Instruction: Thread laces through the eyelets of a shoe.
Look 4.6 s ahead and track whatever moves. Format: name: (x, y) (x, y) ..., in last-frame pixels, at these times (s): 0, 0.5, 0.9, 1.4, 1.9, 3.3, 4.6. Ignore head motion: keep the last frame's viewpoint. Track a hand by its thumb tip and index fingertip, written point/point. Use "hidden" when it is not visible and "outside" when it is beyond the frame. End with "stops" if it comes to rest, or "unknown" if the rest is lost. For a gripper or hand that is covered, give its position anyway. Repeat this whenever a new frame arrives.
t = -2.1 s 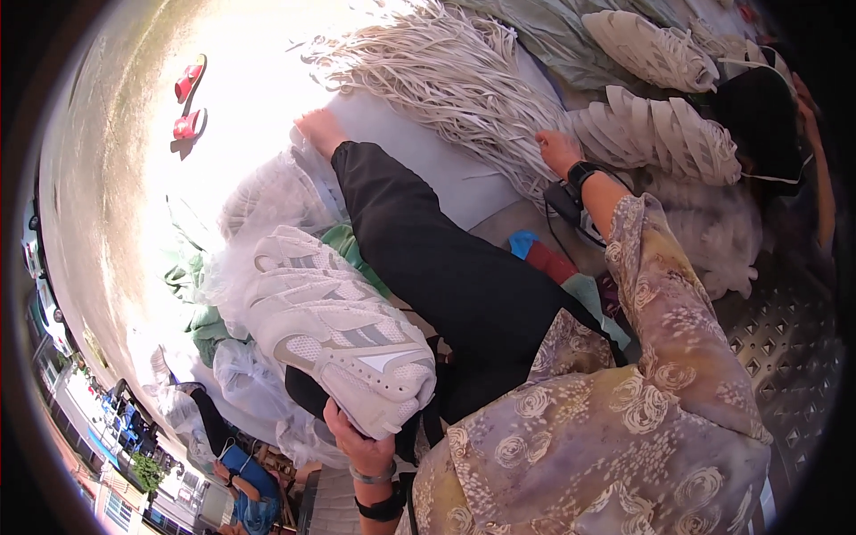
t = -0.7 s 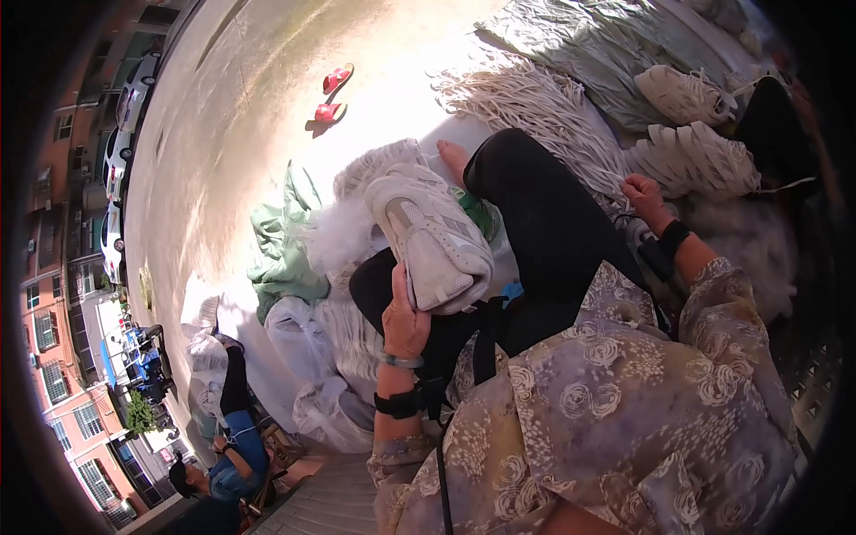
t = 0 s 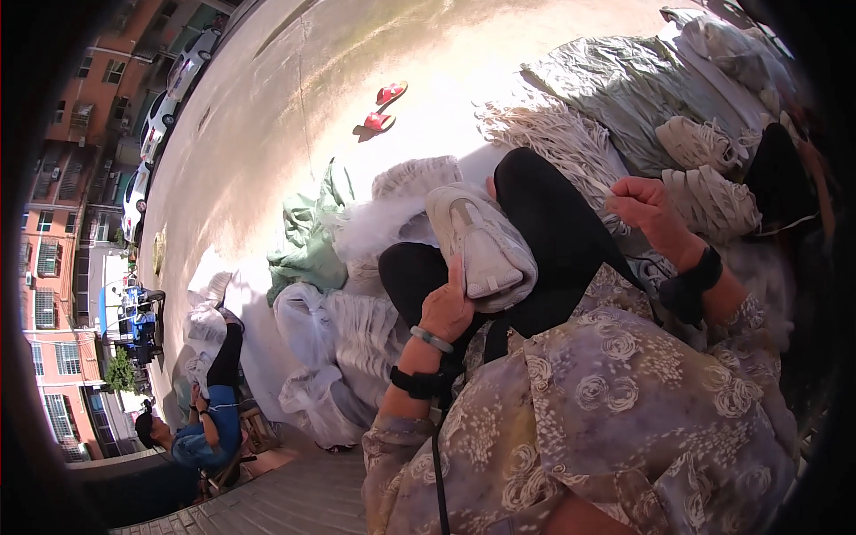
stack of white shoe uppers: (481, 247) (481, 244) (476, 247) (466, 243) (465, 242) (466, 223) (489, 250)
flat white shoelace: (609, 201) (514, 184) (504, 211) (504, 211) (504, 211) (533, 164) hidden
left hand: (463, 299)/(451, 254) (482, 294)/(463, 249) (481, 296)/(458, 254) (467, 286)/(439, 252) (464, 282)/(441, 245) (519, 272)/(520, 226) (472, 224)/(469, 221)
right hand: (615, 191)/(616, 199) outside/(463, 3) (529, 294)/(539, 244) (504, 273)/(512, 230) (502, 277)/(515, 242) (561, 123)/(551, 117) (487, 207)/(483, 208)

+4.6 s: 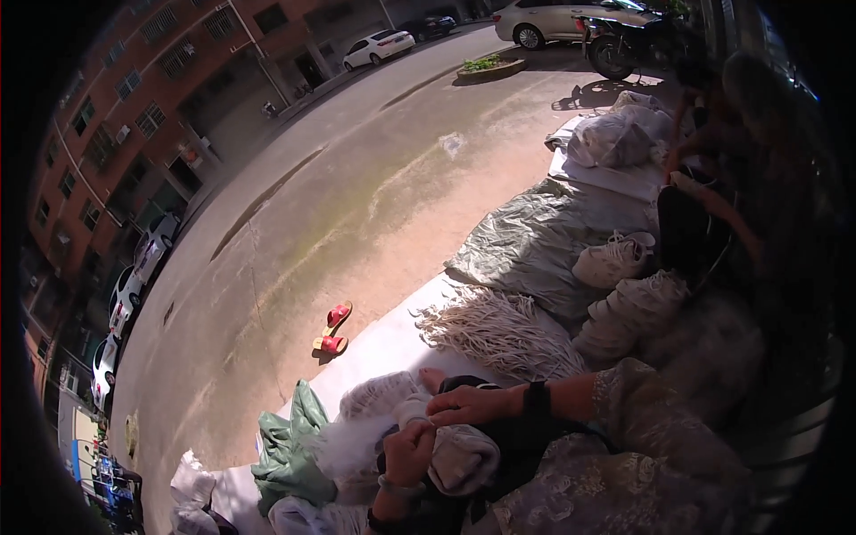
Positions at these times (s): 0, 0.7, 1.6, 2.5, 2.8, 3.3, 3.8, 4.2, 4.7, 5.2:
flat white shoelace: hidden (453, 412) (455, 415) (456, 422) (429, 433) (422, 440) (429, 436) (433, 439) (437, 443) (434, 435)
left hand: (432, 432)/(429, 430) (412, 465)/(411, 465) (426, 453)/(428, 454) (427, 467)/(425, 470) (430, 446)/(430, 442) (430, 439)/(420, 435) (435, 448)/(428, 448) (443, 449)/(433, 449) (451, 452)/(435, 450) (446, 445)/(437, 444)
right hand: (440, 417)/(438, 416) (506, 340)/(511, 339) (521, 530)/outside (545, 515)/(500, 534) (419, 447)/(416, 440) (432, 438)/(435, 439) (448, 426)/(452, 427) (447, 429)/(452, 427) (450, 437)/(456, 437) (449, 427)/(449, 425)

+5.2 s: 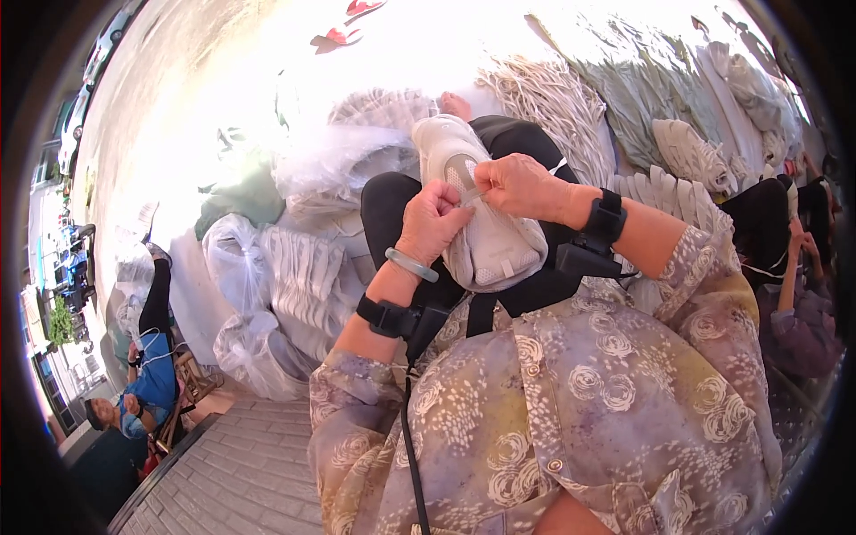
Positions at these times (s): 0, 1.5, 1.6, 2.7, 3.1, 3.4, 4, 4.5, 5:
stack of white shoe uppers: (484, 211) (478, 211) (479, 209) (479, 201) (479, 192) (480, 190) (475, 200) (471, 185) (470, 173)
flat white shoelace: (472, 194) (459, 199) (460, 201) (472, 200) (415, 205) (404, 205) (470, 188) (468, 167) (467, 157)
left hand: (470, 211)/(458, 203) (447, 210)/(440, 209) (435, 215)/(429, 215) (439, 210)/(435, 210) (326, 239)/(321, 238) (326, 263)/(319, 247) (464, 280)/(438, 227) (465, 248)/(429, 207) (469, 234)/(428, 195)
right hand: (491, 191)/(491, 187) (482, 193)/(483, 186) (485, 194)/(487, 185) (486, 228)/(501, 197) (480, 224)/(491, 191) (482, 222)/(494, 189) (523, 272)/(522, 210) (511, 244)/(515, 187) (511, 231)/(516, 177)

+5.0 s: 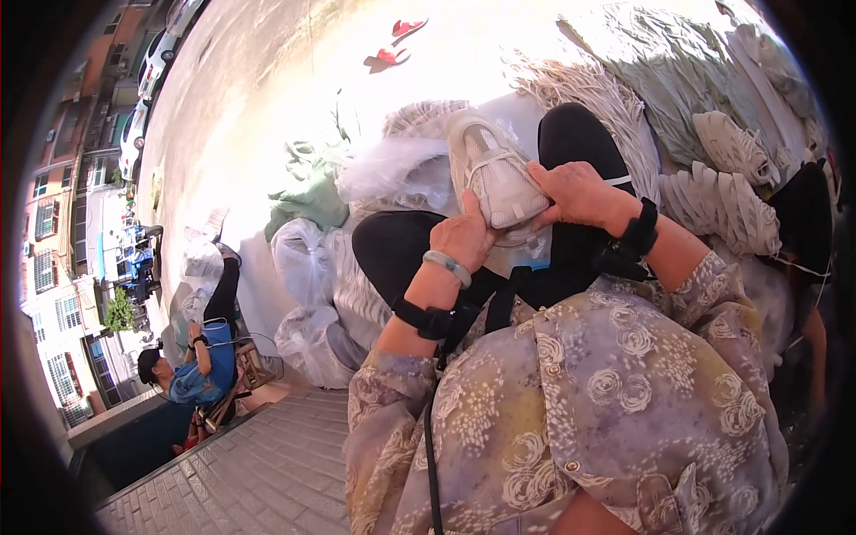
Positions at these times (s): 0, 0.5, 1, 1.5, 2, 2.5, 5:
flat white shoelace: (492, 159) (486, 180) (484, 172) (497, 167) (481, 178) stops
left hand: (499, 230)/(462, 196) (483, 257)/(453, 215) (494, 245)/(457, 211) (449, 242)/(441, 224) (403, 232)/(402, 234) (282, 264)/(283, 264) (53, 316)/(54, 313)
right hand: (535, 225)/(538, 174) (528, 238)/(532, 196) (534, 214)/(529, 188) (588, 155)/(592, 150) (534, 168)/(524, 163) (645, 131)/(649, 131) unknown

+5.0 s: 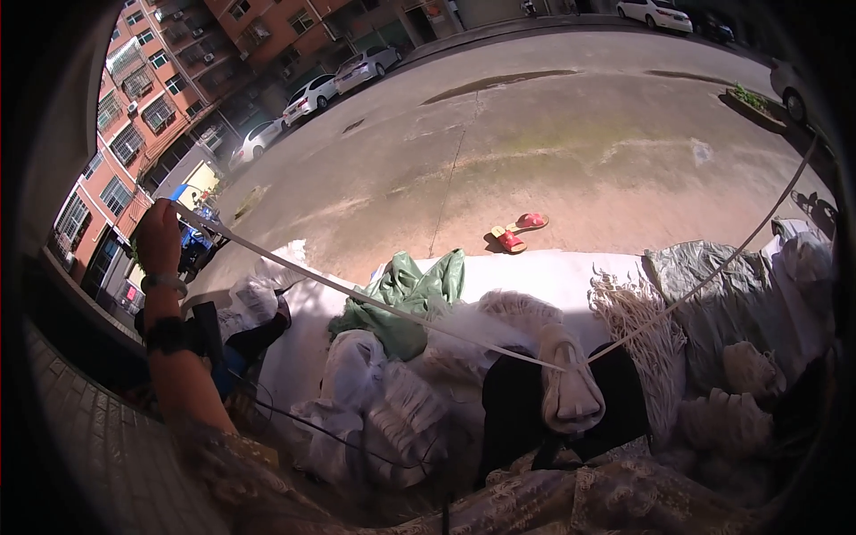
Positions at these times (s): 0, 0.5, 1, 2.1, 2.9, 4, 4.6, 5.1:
flat white shoelace: (567, 369) (568, 374) (581, 352) (562, 374) (557, 375) (556, 376) stops
left hand: (169, 203)/(169, 202) (159, 218)/(163, 216) (248, 279)/(248, 285) (421, 355)/(429, 355) (521, 382)/(535, 392) (569, 388)/(570, 378) (535, 362)/(538, 365) (532, 374)/(528, 380)

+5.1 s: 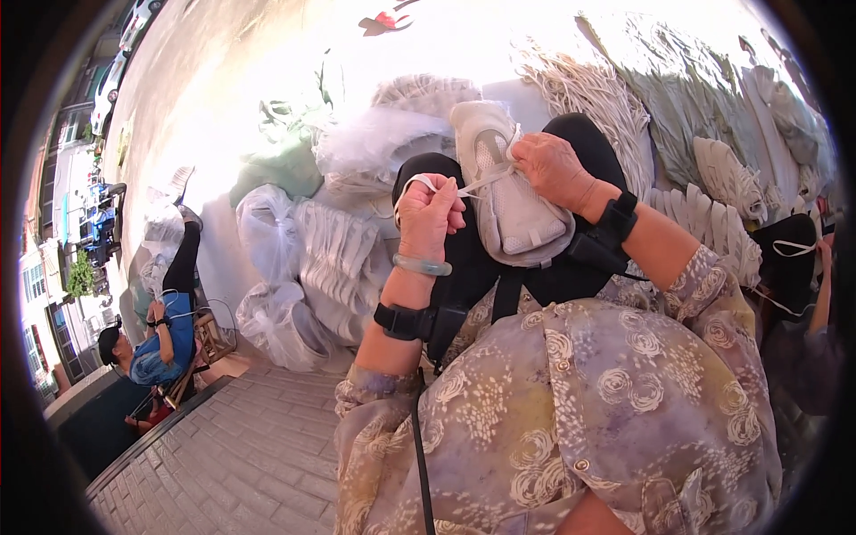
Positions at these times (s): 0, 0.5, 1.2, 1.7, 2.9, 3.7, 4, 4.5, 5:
flat white shoelace: (484, 179) (488, 171) (476, 164) (477, 163) (472, 163) (470, 164) (471, 165) (461, 160) (463, 163)
left hand: (452, 178)/(449, 187) (477, 185)/(478, 186) (469, 172)/(469, 171) (469, 166)/(469, 166) (493, 199)/(469, 181) (468, 194)/(461, 192) (471, 197)/(462, 192) (466, 194)/(458, 189) (480, 195)/(474, 184)
right hand: (519, 156)/(520, 155) (529, 159)/(529, 150) (506, 206)/(505, 172) (504, 208)/(504, 172) (509, 184)/(498, 168) (492, 186)/(489, 167) (493, 190)/(490, 167) (484, 189)/(494, 162) (498, 188)/(495, 162)

